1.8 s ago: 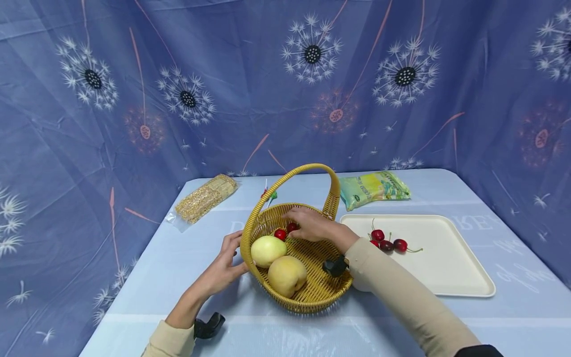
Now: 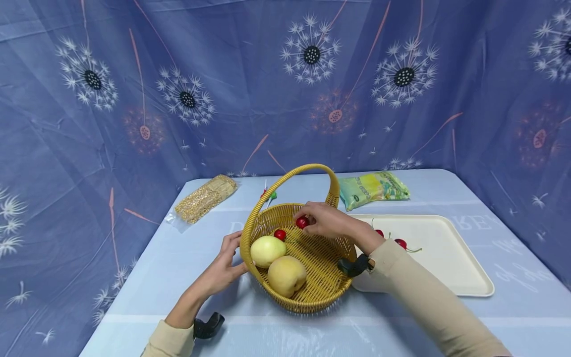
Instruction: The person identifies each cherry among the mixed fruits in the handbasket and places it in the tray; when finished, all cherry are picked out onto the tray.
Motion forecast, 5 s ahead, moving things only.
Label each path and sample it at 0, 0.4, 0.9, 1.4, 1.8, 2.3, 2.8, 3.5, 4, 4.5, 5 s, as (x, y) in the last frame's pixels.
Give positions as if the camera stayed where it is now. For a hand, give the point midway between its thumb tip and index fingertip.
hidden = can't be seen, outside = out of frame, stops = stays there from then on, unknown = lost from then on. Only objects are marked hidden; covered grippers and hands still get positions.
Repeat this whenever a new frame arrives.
dark red cherry: (302, 222) (315, 216) (344, 211) (377, 217) (388, 226) (390, 231) (388, 235) stops
right hand: (298, 227) (313, 219) (344, 214) (378, 220) (390, 228) (391, 233) (390, 233) (380, 223) (353, 222) (316, 223) (288, 226)

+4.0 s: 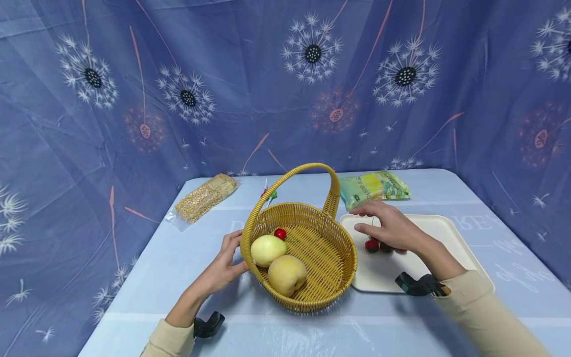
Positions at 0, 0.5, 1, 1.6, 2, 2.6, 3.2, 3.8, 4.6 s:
bright red cherry: (280, 234) (280, 234) (280, 234) (280, 234) (281, 235) (286, 238) (287, 233) (305, 224) (363, 221)
right hand: (354, 221) (316, 223) (289, 226) (281, 232) (279, 237) (284, 242) (285, 236) (303, 228) (365, 223)

